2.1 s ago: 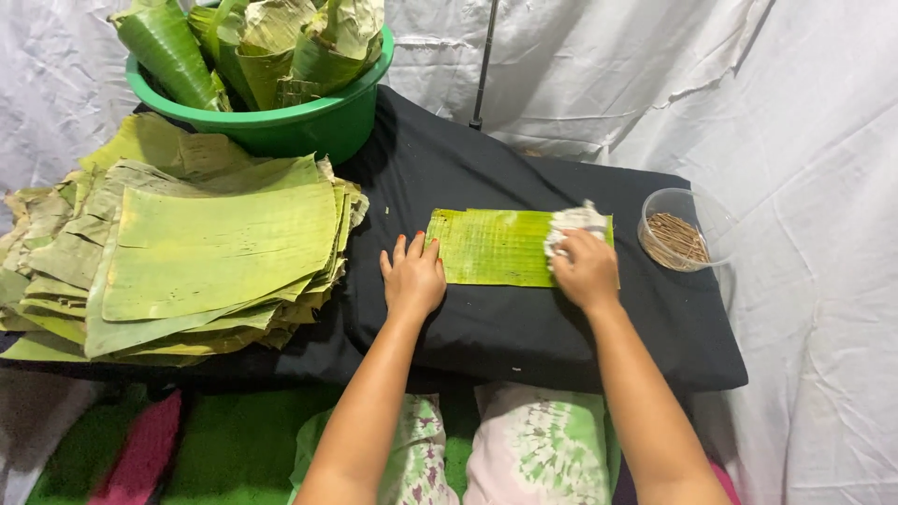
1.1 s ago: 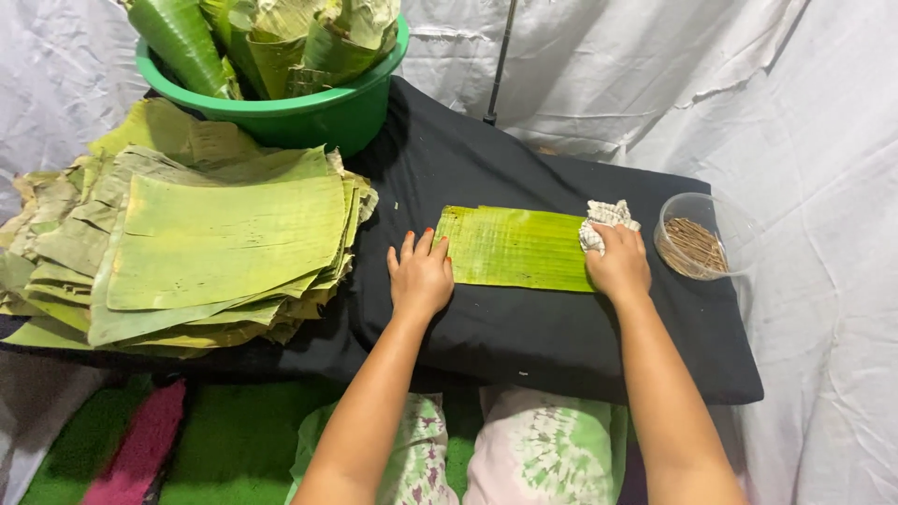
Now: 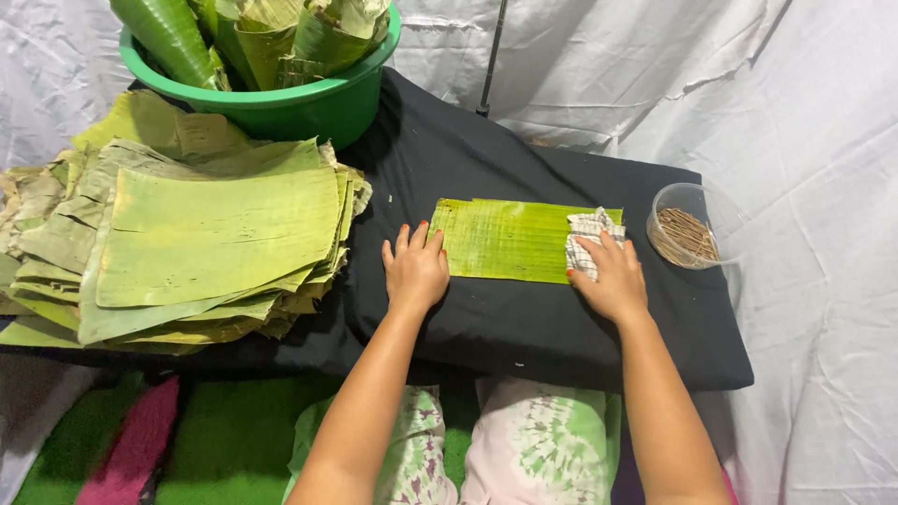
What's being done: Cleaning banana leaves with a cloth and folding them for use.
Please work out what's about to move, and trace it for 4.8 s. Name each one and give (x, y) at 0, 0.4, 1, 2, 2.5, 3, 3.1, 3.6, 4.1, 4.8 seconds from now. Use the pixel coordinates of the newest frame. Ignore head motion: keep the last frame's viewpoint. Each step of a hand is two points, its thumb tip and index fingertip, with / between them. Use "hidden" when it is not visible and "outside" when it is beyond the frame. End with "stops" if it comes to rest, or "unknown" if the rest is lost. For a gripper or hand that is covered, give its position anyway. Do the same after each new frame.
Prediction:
white checked cloth: (591, 237) (561, 217) (576, 211) (529, 238) (603, 250) (650, 276) (671, 278) (669, 289) (704, 319) (704, 319)
left hand: (441, 254)/(439, 235) (440, 254)/(438, 236) (440, 255)/(439, 237) (441, 254)/(441, 236) (439, 253)/(440, 235) (447, 261)/(448, 255) (457, 272)/(451, 253) (456, 265)/(457, 259) (448, 254)/(449, 253) (430, 260)/(437, 253)
right hand: (571, 274)/(577, 242) (568, 255)/(553, 225) (558, 239)/(562, 215) (519, 274)/(523, 247) (592, 284)/(600, 261) (680, 309)/(672, 296) (707, 318)/(693, 304) (661, 317)/(665, 306) (615, 286)/(613, 276) (641, 269)/(639, 269)

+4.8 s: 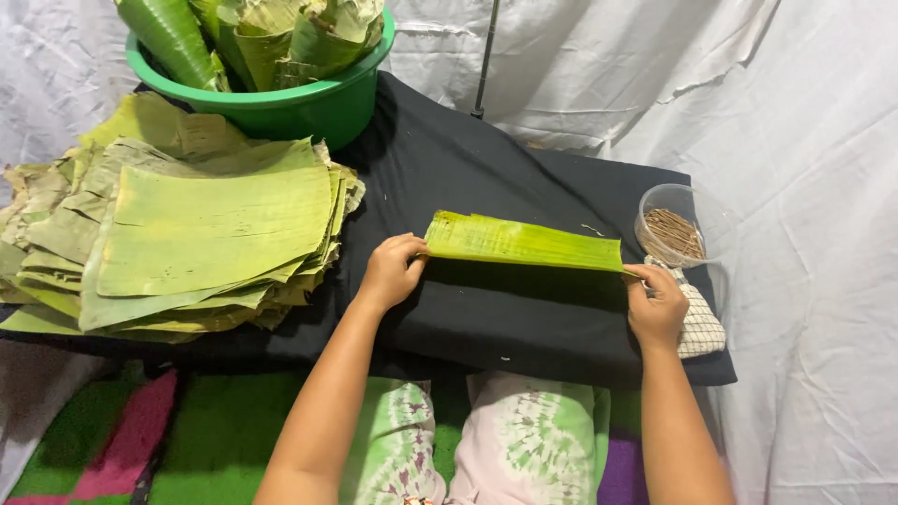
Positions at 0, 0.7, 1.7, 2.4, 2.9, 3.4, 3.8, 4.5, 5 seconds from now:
banana leaf piece: (523, 244) (520, 243) (511, 242) (515, 244) (514, 245) (525, 242) (532, 239) (543, 234) (546, 234)
left hand: (422, 260)/(428, 253) (408, 203)/(412, 201) (427, 232)/(417, 208) (469, 238)/(445, 214) (462, 240)/(449, 207) (474, 243)/(496, 211) (481, 248)/(504, 220) (521, 282)/(530, 267) (520, 279)/(536, 259)
right hand: (625, 270)/(623, 271) (630, 224)/(631, 227) (598, 247)/(583, 240) (598, 251)/(595, 237) (590, 254)/(584, 249) (589, 248)/(585, 241) (592, 208)/(566, 199) (596, 206)/(551, 213) (561, 232)/(557, 214)

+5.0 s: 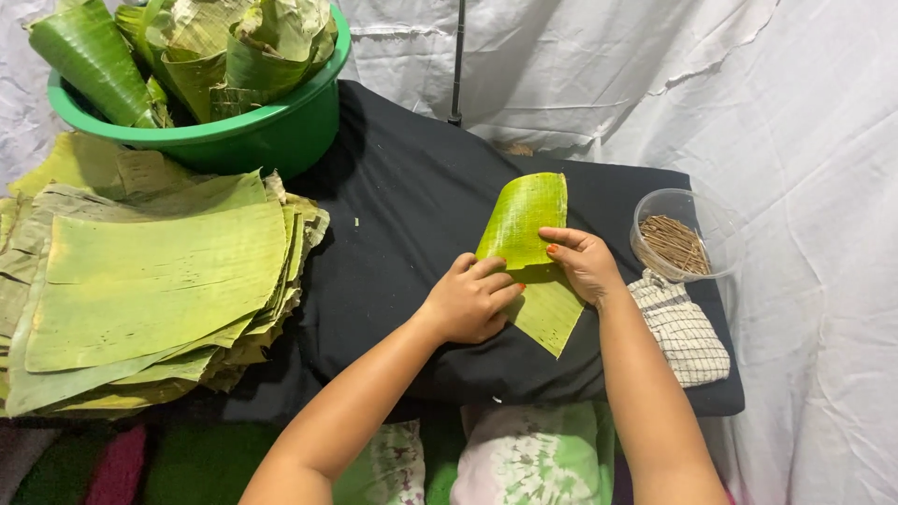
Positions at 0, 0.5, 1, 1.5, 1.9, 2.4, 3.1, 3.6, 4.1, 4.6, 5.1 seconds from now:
banana leaf piece: (530, 255) (535, 253) (530, 238) (518, 236) (512, 232) (514, 237) (524, 239) (549, 236) (538, 245) (531, 240) (529, 253)
left hand: (503, 309)/(519, 288) (497, 303)/(527, 288) (504, 271)/(506, 274) (463, 245)/(467, 248) (459, 249)/(458, 255) (460, 258)/(449, 233) (499, 289)/(487, 248) (509, 287)/(511, 235) (529, 293)/(533, 269) (522, 288)/(529, 273) (517, 247)/(503, 222)
right hand: (546, 250)/(541, 230) (559, 242)/(556, 221) (545, 256)/(546, 233) (596, 243)/(544, 238) (547, 253)/(549, 256) (543, 255)/(552, 257) (548, 248)/(548, 225) (568, 243)/(563, 231) (616, 229)/(596, 207) (559, 260)/(555, 222) (562, 243)/(563, 245)

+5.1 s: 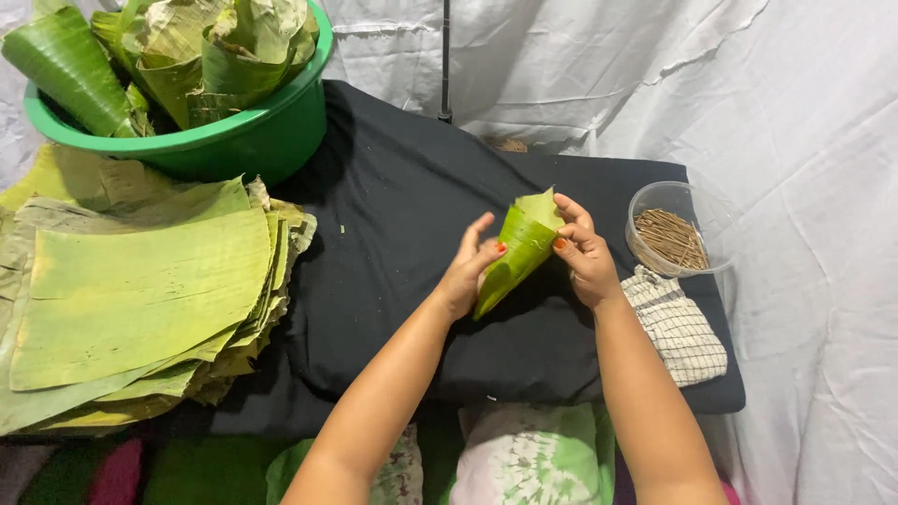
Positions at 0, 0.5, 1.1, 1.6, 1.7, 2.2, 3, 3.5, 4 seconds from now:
banana leaf piece: (518, 250) (520, 262) (540, 257) (540, 261) (540, 263) (545, 262) (583, 235) (596, 244) (592, 242)
left hand: (504, 244)/(491, 218) (548, 233)/(541, 228) (539, 221)/(542, 226) (536, 223)/(543, 232) (536, 224)/(541, 233) (547, 238)/(545, 237) (582, 215)/(580, 217) (587, 222)/(591, 224) (581, 222)/(585, 226)
right hand: (551, 240)/(552, 241) (542, 235)/(543, 240) (551, 220)/(548, 227) (547, 222)/(543, 212) (547, 222)/(546, 221) (548, 220)/(556, 236) (605, 205)/(601, 195) (703, 169)/(709, 176) (657, 236)/(662, 240)

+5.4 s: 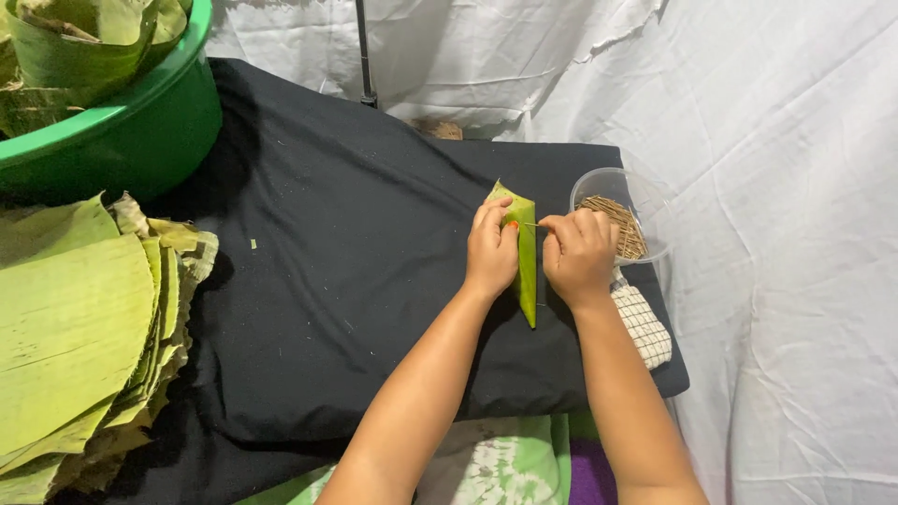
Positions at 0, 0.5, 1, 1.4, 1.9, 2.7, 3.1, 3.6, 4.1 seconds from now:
banana leaf piece: (522, 248) (521, 249) (525, 248) (529, 256) (521, 268) (520, 263) (519, 262) (520, 266) (540, 229)
left hand: (511, 223)/(520, 222) (512, 227)/(519, 225) (516, 227)/(519, 222) (522, 228)/(530, 229) (517, 229)/(515, 229) (510, 228)/(514, 230) (508, 227)/(509, 233) (525, 237)/(528, 236) (553, 269)/(537, 218)
right hand: (555, 227)/(542, 227) (551, 230)/(539, 229) (557, 226)/(544, 228) (553, 222)/(543, 227) (545, 223)/(538, 230) (540, 227)/(527, 234) (535, 232)/(530, 231) (538, 233)/(541, 227) (574, 230)/(586, 209)

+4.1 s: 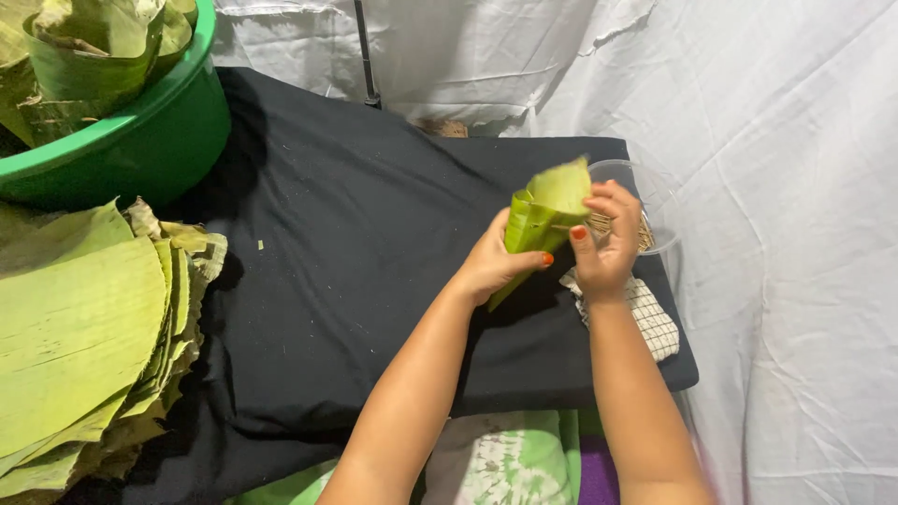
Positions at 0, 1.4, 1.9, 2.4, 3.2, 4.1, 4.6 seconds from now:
banana leaf piece: (540, 224) (507, 200) (299, 126) outside outside (65, 102) (27, 92)
left hand: (555, 264)/(538, 214) (516, 274)/(501, 229) (256, 156)/(270, 149) outside/(1, 91) outside (88, 192)/(81, 173) (8, 191)/(5, 155)
right hand: (572, 225)/(585, 203) (571, 199)/(554, 155) (387, 134)/(358, 84) (73, 7)/outside outside (119, 158)/(121, 108) (129, 170)/(125, 119)

